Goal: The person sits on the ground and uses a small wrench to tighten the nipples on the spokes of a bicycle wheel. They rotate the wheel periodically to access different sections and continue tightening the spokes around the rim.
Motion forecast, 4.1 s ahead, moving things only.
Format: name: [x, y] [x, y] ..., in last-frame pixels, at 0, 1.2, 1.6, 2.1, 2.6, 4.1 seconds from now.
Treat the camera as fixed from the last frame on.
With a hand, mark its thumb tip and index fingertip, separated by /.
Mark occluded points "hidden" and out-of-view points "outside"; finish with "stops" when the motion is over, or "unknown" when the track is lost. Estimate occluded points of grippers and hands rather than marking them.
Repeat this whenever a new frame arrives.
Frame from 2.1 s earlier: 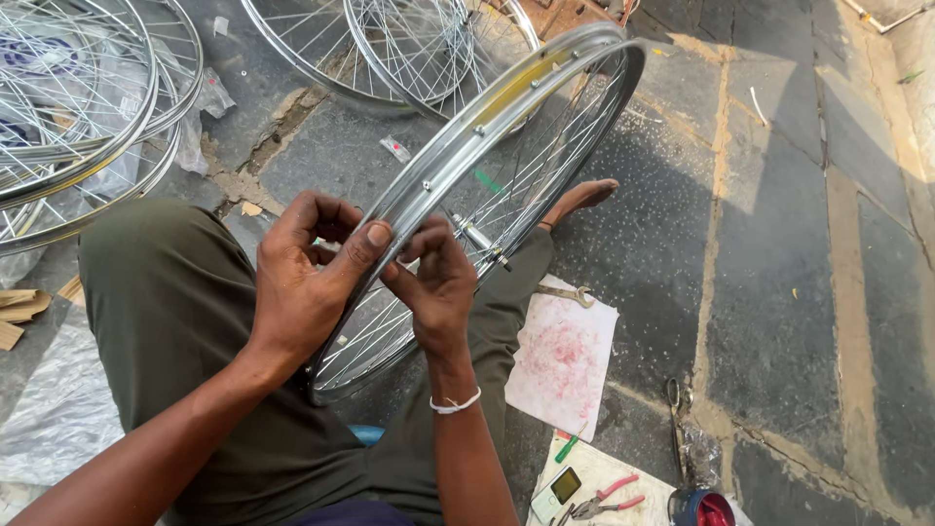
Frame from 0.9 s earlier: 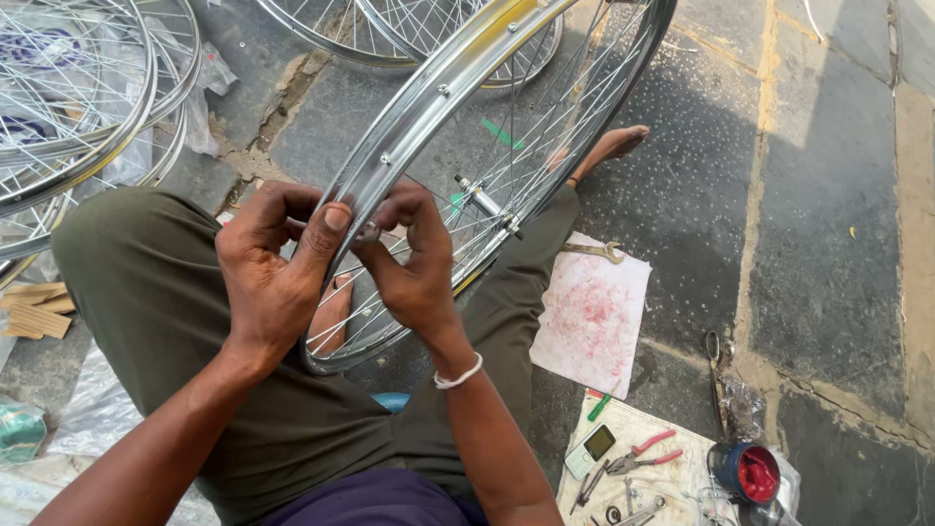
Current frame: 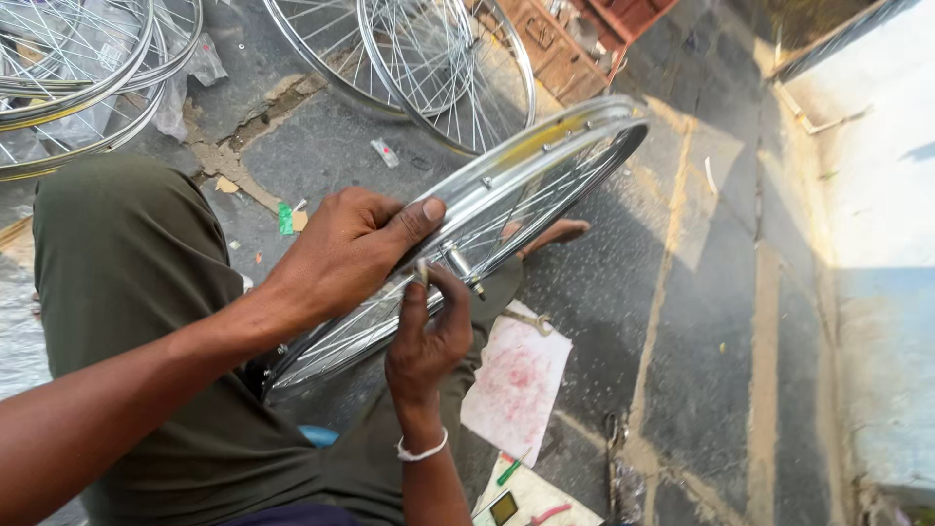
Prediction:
chrome spoked bicycle wheel: [456, 256] [474, 251] [479, 252] [477, 256] [481, 250] [475, 257]
left hand: [426, 215]/[402, 261] [420, 267]/[388, 282] [416, 264]/[387, 272] [422, 271]/[395, 280] [420, 275]/[396, 280] [411, 276]/[419, 268]
right hand: [415, 280]/[425, 268] [413, 311]/[431, 260] [418, 305]/[428, 273] [415, 304]/[434, 257] [411, 302]/[439, 266] [418, 302]/[437, 288]

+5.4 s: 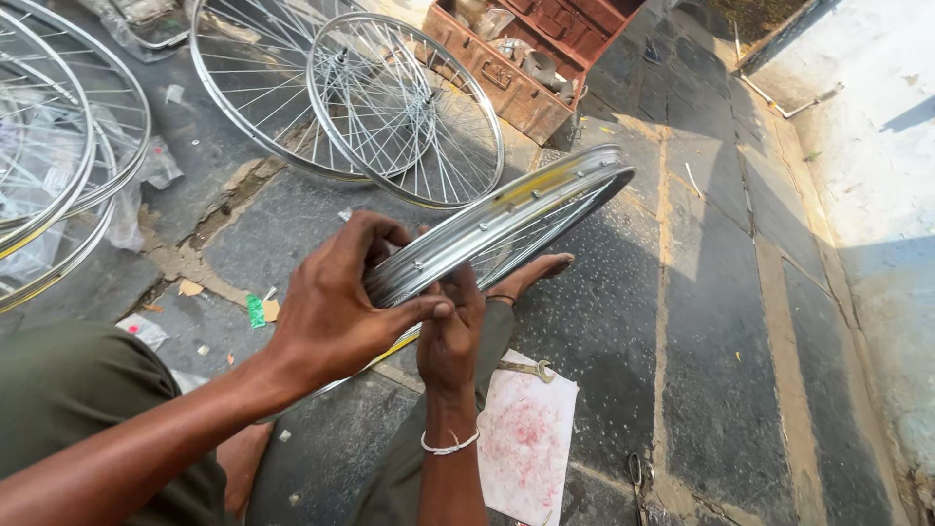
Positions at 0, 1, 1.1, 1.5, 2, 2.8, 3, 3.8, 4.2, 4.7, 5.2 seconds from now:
chrome spoked bicycle wheel: [459, 266] [438, 263] [437, 269] [431, 275] [435, 282] [438, 284] [429, 299] [415, 299] [438, 270] [460, 282] [479, 282]
small metal spoke wrench: hidden hidden hidden hidden hidden hidden hidden [437, 327] [417, 310] [397, 326] [406, 314]
left hand: [444, 305]/[397, 241] [438, 297]/[413, 234] [438, 294]/[414, 234] [436, 302]/[410, 244] [446, 309]/[413, 260] [428, 324]/[410, 260] [424, 330]/[415, 272] [400, 303]/[393, 232] [383, 344]/[367, 261] [396, 346]/[372, 291] [406, 341]/[386, 283]
right hand: [439, 298]/[439, 259] [444, 280]/[444, 229] [443, 286]/[441, 233] [447, 278]/[448, 238] [445, 291]/[450, 243] [418, 300]/[440, 276] [393, 307]/[438, 282] [418, 335]/[446, 318] [399, 326]/[421, 301] [402, 325]/[405, 299] [383, 320]/[415, 297]

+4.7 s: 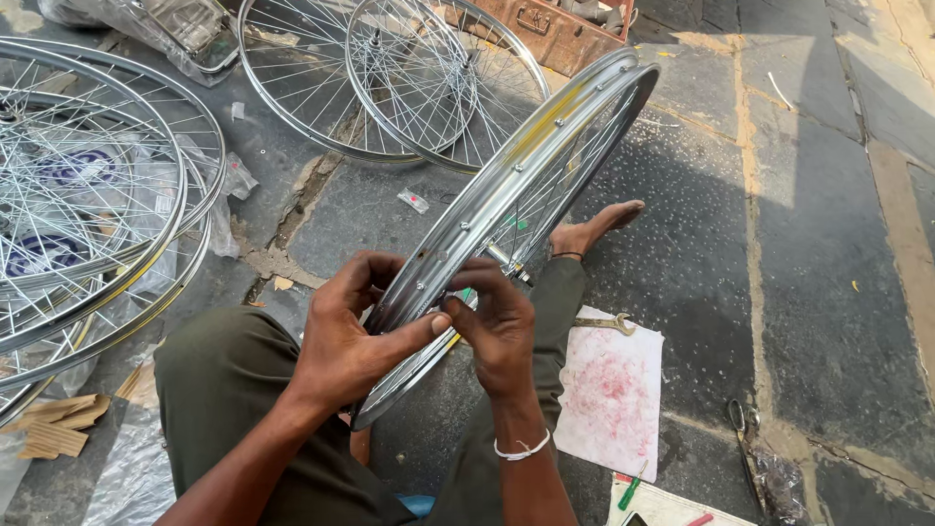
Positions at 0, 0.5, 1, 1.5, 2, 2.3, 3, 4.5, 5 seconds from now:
chrome spoked bicycle wheel: [500, 248] [520, 245] [505, 248] [512, 260] [514, 266] [513, 265] [507, 264] [474, 268] [463, 263]
small metal spoke wrench: [444, 301] [451, 288] [436, 297] [427, 307] [437, 303] [426, 308] [440, 314] hidden [429, 321]
left hand: [442, 320]/[413, 269] [450, 314]/[425, 260] [446, 322]/[439, 268] [442, 315]/[420, 241] [429, 351]/[402, 290] [420, 342]/[387, 302] [435, 343]/[406, 285] [438, 330]/[418, 259] [418, 348]/[388, 287]
right hand: [448, 299]/[448, 273] [429, 297]/[458, 270] [415, 301]/[445, 285] [423, 310]/[436, 282] [429, 319]/[436, 287] [437, 322]/[430, 296] [437, 319]/[437, 288] [404, 323]/[424, 307] [432, 331]/[440, 291]

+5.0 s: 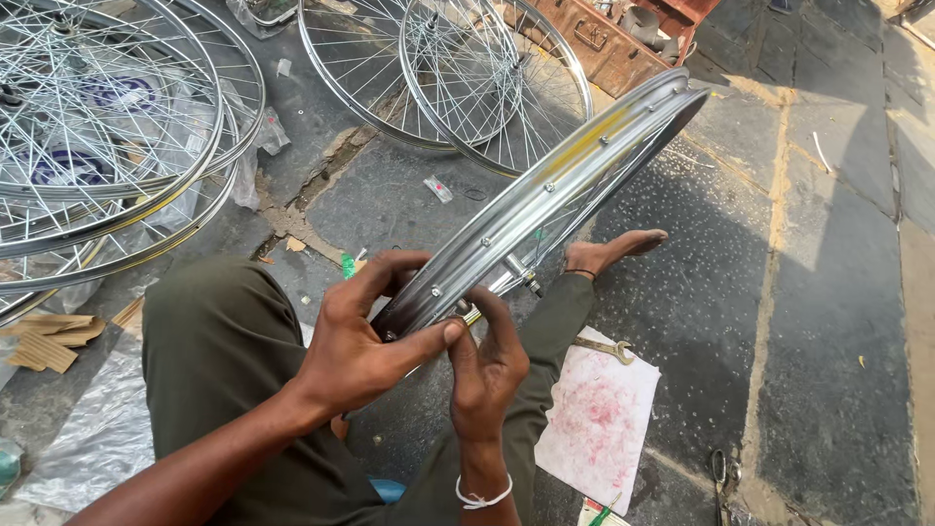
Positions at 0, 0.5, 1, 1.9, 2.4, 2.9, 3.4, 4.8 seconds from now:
chrome spoked bicycle wheel: [511, 257] [508, 248] [511, 252] [521, 231] [518, 254] [530, 260] [544, 273] [502, 263]
small metal spoke wrench: [462, 307] hidden hidden [485, 286] [472, 309] [498, 286] [456, 297] hidden
left hand: [455, 328]/[437, 263] [465, 318]/[437, 261] [468, 318]/[446, 262] [465, 310]/[452, 250] [466, 330]/[467, 282] [461, 302]/[452, 221] [446, 304]/[426, 261] [441, 324]/[423, 259]
right hand: [464, 317]/[478, 281] [464, 310]/[475, 278] [473, 308]/[481, 269] [454, 290]/[497, 277] [442, 304]/[471, 289] [477, 296]/[493, 275] [471, 297]/[469, 272] [428, 287]/[453, 261]

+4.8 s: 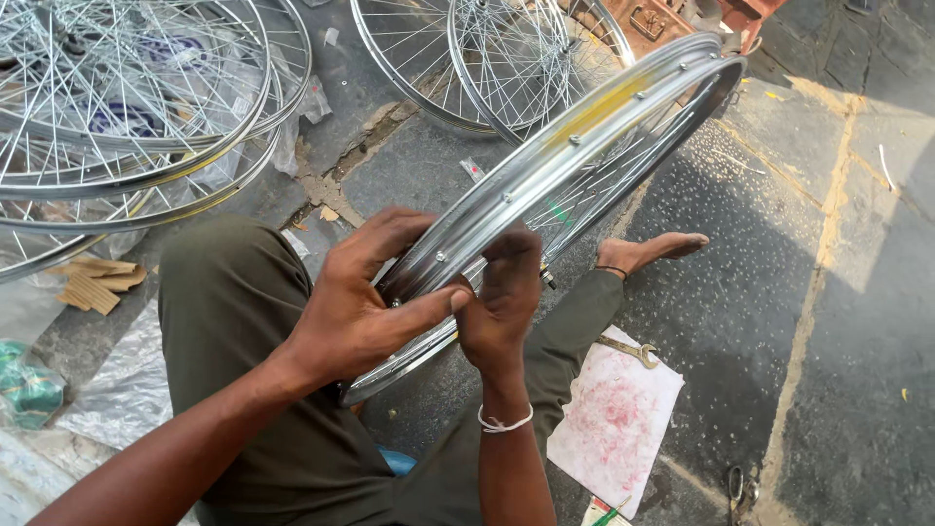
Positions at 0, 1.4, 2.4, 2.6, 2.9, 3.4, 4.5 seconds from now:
chrome spoked bicycle wheel: [526, 241] [516, 230] [549, 218] [562, 206] [601, 232] [617, 216] [583, 211]
small metal spoke wrench: hidden hidden hidden [474, 234] [502, 231] [547, 226] hidden
left hand: [458, 300]/[443, 233] [476, 280]/[459, 218] [488, 270]/[466, 220] [472, 259]/[445, 222] [490, 256]/[473, 201] [541, 239]/[506, 205] [554, 255]/[543, 221]
right hand: [449, 263]/[476, 238] [437, 252]/[478, 240] [489, 272]/[487, 232] [475, 262]/[482, 233] [487, 232]/[487, 205] [542, 237]/[544, 211] [529, 248]/[561, 233]

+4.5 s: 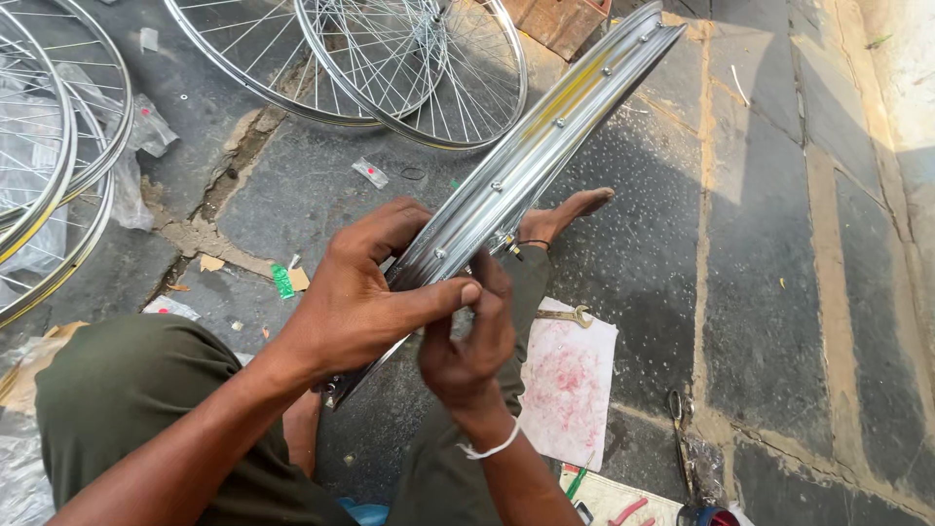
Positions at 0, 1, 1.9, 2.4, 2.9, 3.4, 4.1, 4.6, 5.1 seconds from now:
chrome spoked bicycle wheel: [494, 225] [526, 228] [522, 236] [526, 232] [519, 232] [519, 232] [512, 231] stops
left hand: [472, 286]/[452, 244] [470, 288]/[450, 239] [451, 280]/[427, 216] [459, 273]/[435, 212] [455, 277]/[437, 210] [459, 267]/[437, 215] [465, 279]/[443, 229] [463, 288]/[442, 229] [461, 281]/[435, 226]
right hand: [442, 273]/[474, 250] [436, 271]/[474, 255] [460, 250]/[461, 229] [428, 245]/[467, 224] [429, 249]/[455, 223] [442, 242]/[457, 211] [430, 272]/[463, 246] [425, 272]/[459, 246] [425, 274]/[456, 252]

